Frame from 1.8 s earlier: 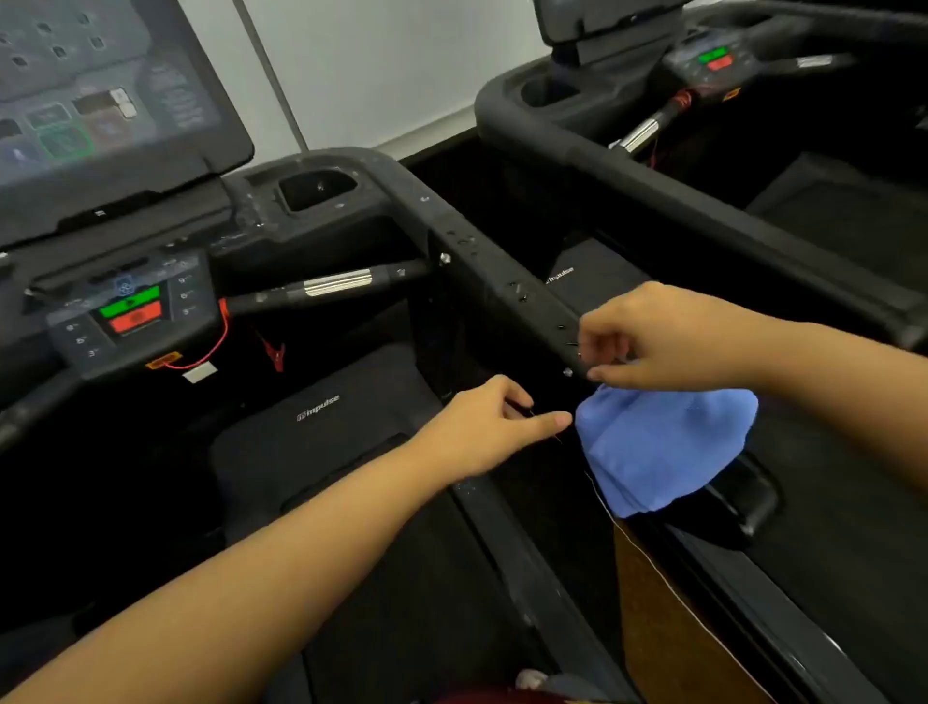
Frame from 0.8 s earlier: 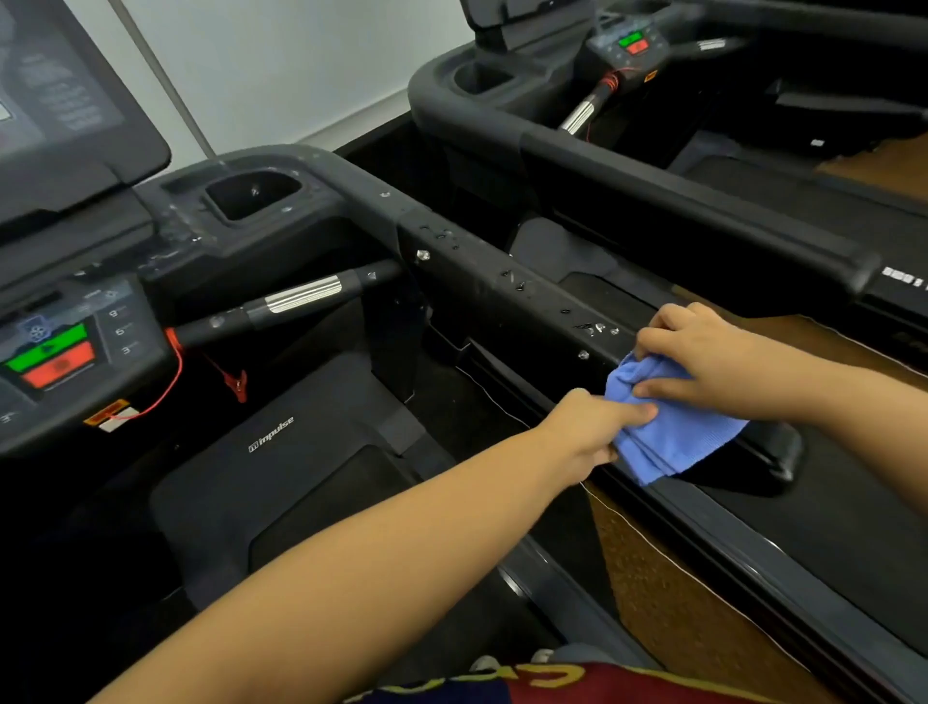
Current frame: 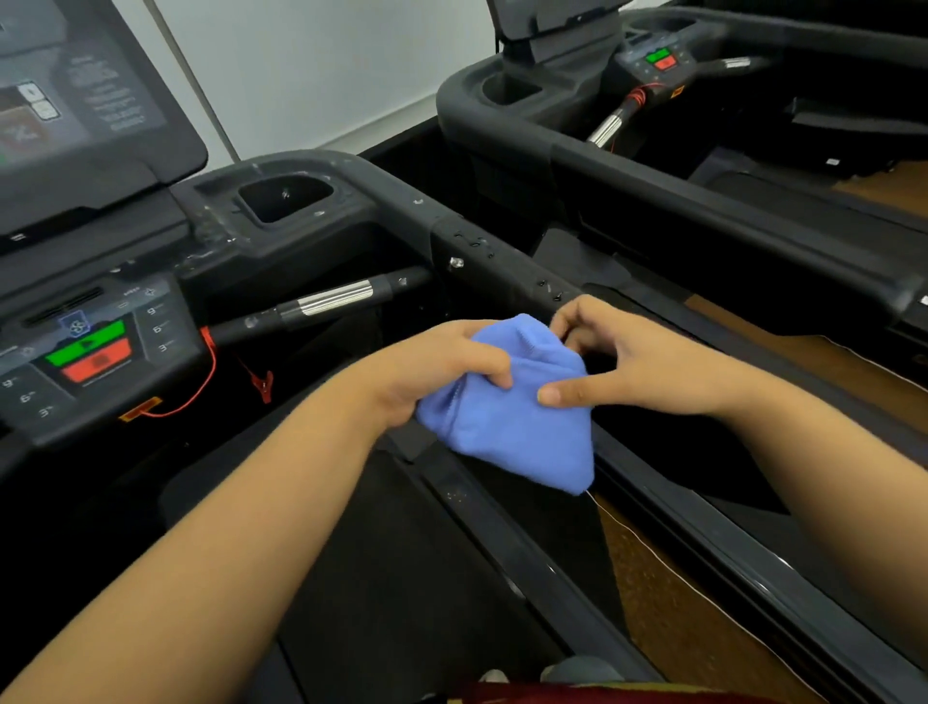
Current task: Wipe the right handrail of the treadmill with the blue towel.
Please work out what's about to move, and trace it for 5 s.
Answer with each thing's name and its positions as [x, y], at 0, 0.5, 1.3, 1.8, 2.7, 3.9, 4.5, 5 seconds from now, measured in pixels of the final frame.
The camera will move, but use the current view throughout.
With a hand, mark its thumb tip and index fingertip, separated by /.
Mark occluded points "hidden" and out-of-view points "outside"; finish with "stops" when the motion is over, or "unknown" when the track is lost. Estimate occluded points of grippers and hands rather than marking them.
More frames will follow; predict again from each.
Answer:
blue towel: [515, 404] [510, 421] [603, 389] [673, 338] [756, 408] [690, 355] [624, 282] [740, 400]
left hand: [509, 385]/[536, 368] [476, 372]/[439, 331] [539, 343]/[576, 364] [677, 335]/[594, 329] [788, 427]/[777, 373] [690, 362]/[687, 340] [615, 283]/[598, 267] [752, 410]/[742, 374]
right hand: [538, 397]/[541, 345] [485, 423]/[498, 407] [620, 415]/[555, 366] [773, 313]/[718, 285] [836, 325]/[764, 305] [752, 342]/[691, 342] [718, 368]/[680, 345] unknown

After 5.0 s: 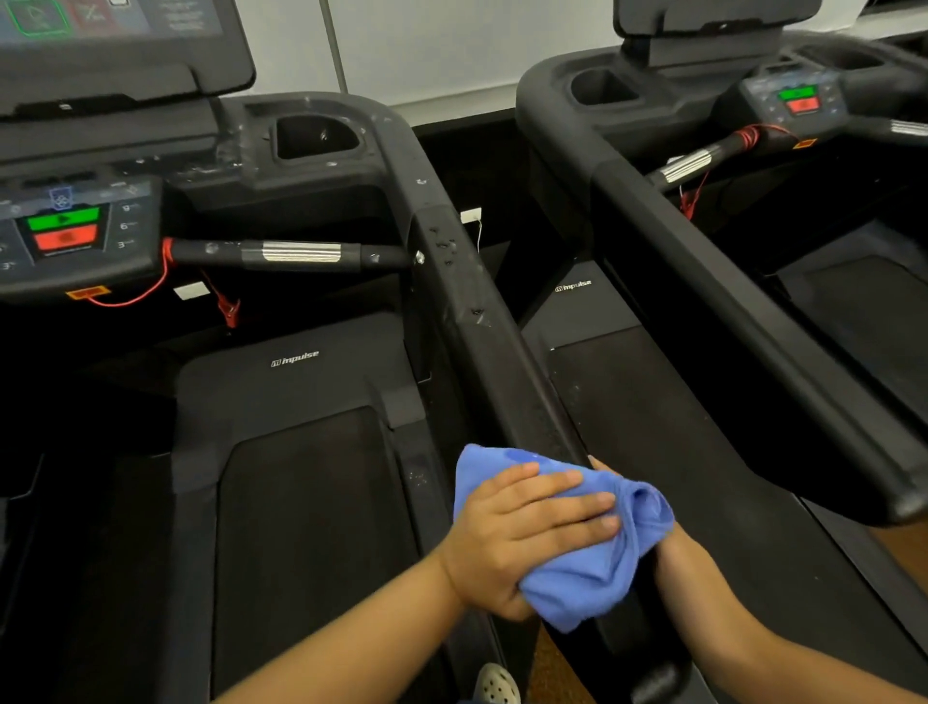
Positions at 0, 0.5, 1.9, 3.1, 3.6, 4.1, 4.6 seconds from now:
blue towel: [566, 533] [519, 429] [516, 372] [516, 337] [494, 281] [479, 268] [456, 298]
left hand: [576, 551]/[610, 502] [530, 439]/[552, 404] [513, 367]/[530, 345] [517, 343]/[535, 308] [478, 278]/[504, 260] [473, 278]/[485, 260] [456, 316]/[449, 294]

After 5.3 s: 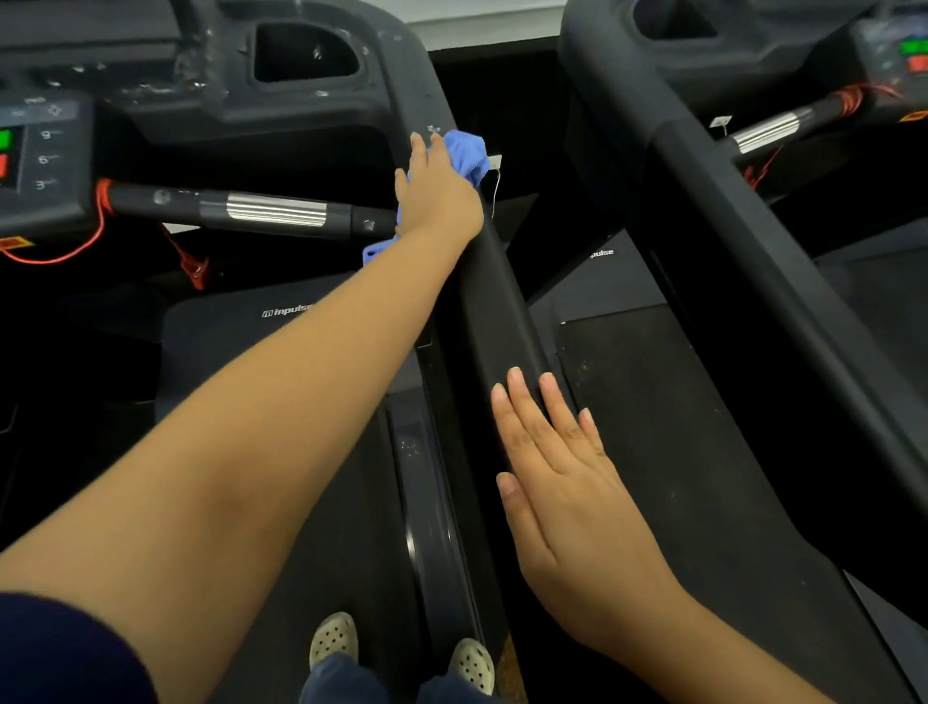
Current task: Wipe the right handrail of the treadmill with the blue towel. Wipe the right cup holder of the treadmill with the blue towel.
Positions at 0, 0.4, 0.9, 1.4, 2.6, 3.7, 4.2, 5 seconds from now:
blue towel: [447, 174] [434, 147] [450, 259] [522, 416] [504, 213] [457, 142] [432, 111] [401, 94]
left hand: [456, 190]/[425, 130] [447, 157]/[432, 92] [448, 275]/[448, 287] [553, 426]/[522, 357] [534, 227]/[548, 224] [461, 155]/[470, 168] [465, 156]/[481, 119] [144, 135]/[160, 131]
right hand: [509, 471]/[497, 377] [508, 469]/[496, 375] [521, 467]/[514, 372] [528, 456]/[489, 404] [536, 472]/[515, 375] [456, 387]/[473, 322] [407, 235]/[432, 181] [397, 118]/[417, 72]

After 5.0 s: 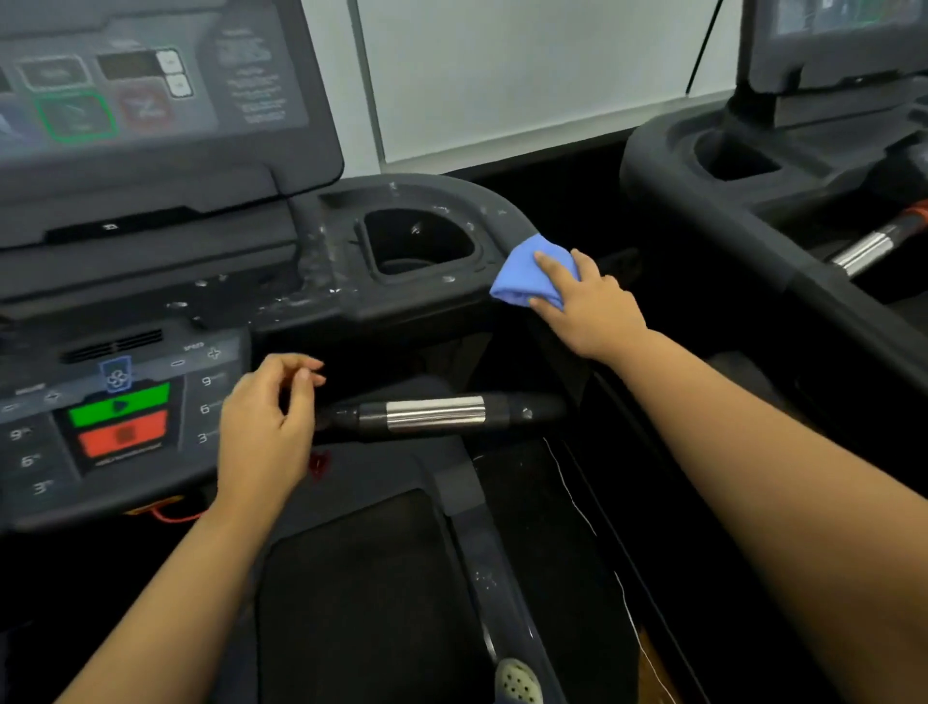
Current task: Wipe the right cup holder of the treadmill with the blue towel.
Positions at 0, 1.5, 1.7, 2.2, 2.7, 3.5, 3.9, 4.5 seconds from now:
blue towel: [532, 273] [516, 288] [564, 325] [493, 241] [449, 189] [383, 186] [432, 193] [489, 248]
left hand: [304, 369]/[322, 362] [245, 386]/[207, 336] [250, 379]/[216, 328] [250, 356]/[219, 304] [258, 359]/[223, 310] stops
right hand: [534, 298]/[543, 251] [536, 305]/[510, 272] [547, 351]/[518, 323] [508, 252]/[502, 215] [448, 202]/[443, 168] [382, 196]/[359, 172] [436, 204]/[417, 181] [486, 261]/[470, 231]

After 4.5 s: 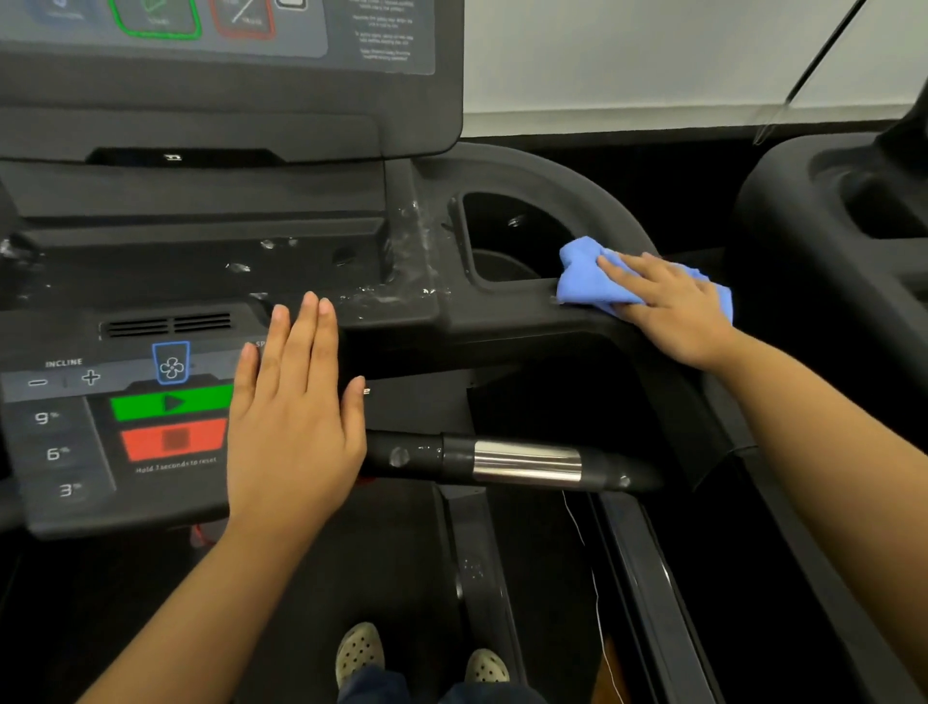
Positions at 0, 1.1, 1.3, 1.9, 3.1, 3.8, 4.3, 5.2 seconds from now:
blue towel: [621, 282] [470, 294] [470, 293] [615, 294] [474, 178] [435, 227] [419, 296] [401, 243]
left hand: [351, 377]/[315, 306] [351, 378]/[318, 304] [349, 381]/[320, 306] [346, 383]/[318, 305] [355, 375]/[322, 308] [366, 373]/[323, 307] [372, 371]/[315, 306] [367, 362]/[295, 303]
right hand: [615, 296]/[601, 254] [448, 287]/[446, 241] [451, 305]/[446, 255] [614, 292]/[626, 231] [415, 166]/[426, 190] [406, 230]/[414, 187] [386, 310]/[359, 267] [390, 216]/[370, 179]

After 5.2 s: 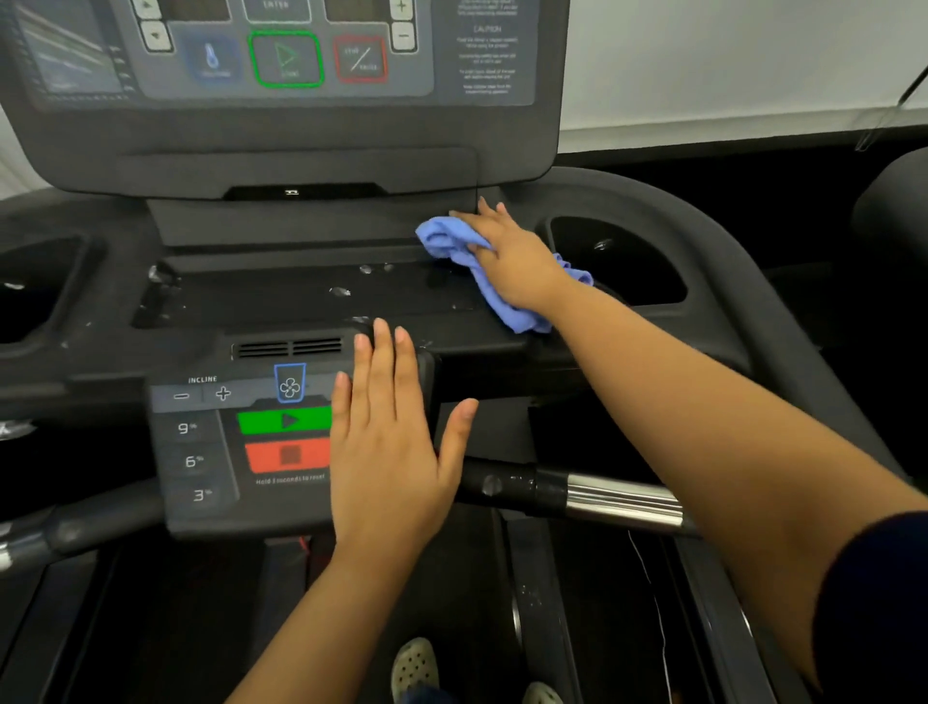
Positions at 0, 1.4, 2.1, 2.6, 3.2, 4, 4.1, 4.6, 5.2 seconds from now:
blue towel: [486, 269] [671, 271] [549, 215] [556, 294] [530, 321] [674, 302] [669, 283] [614, 252] [622, 284]
right hand: [476, 243]/[458, 207] [684, 253]/[681, 203] [530, 193]/[535, 180] [531, 296]/[518, 271] [523, 324]/[528, 276] [713, 309]/[661, 286] [712, 294]/[653, 257] [619, 273]/[588, 274] [619, 287]/[604, 282]

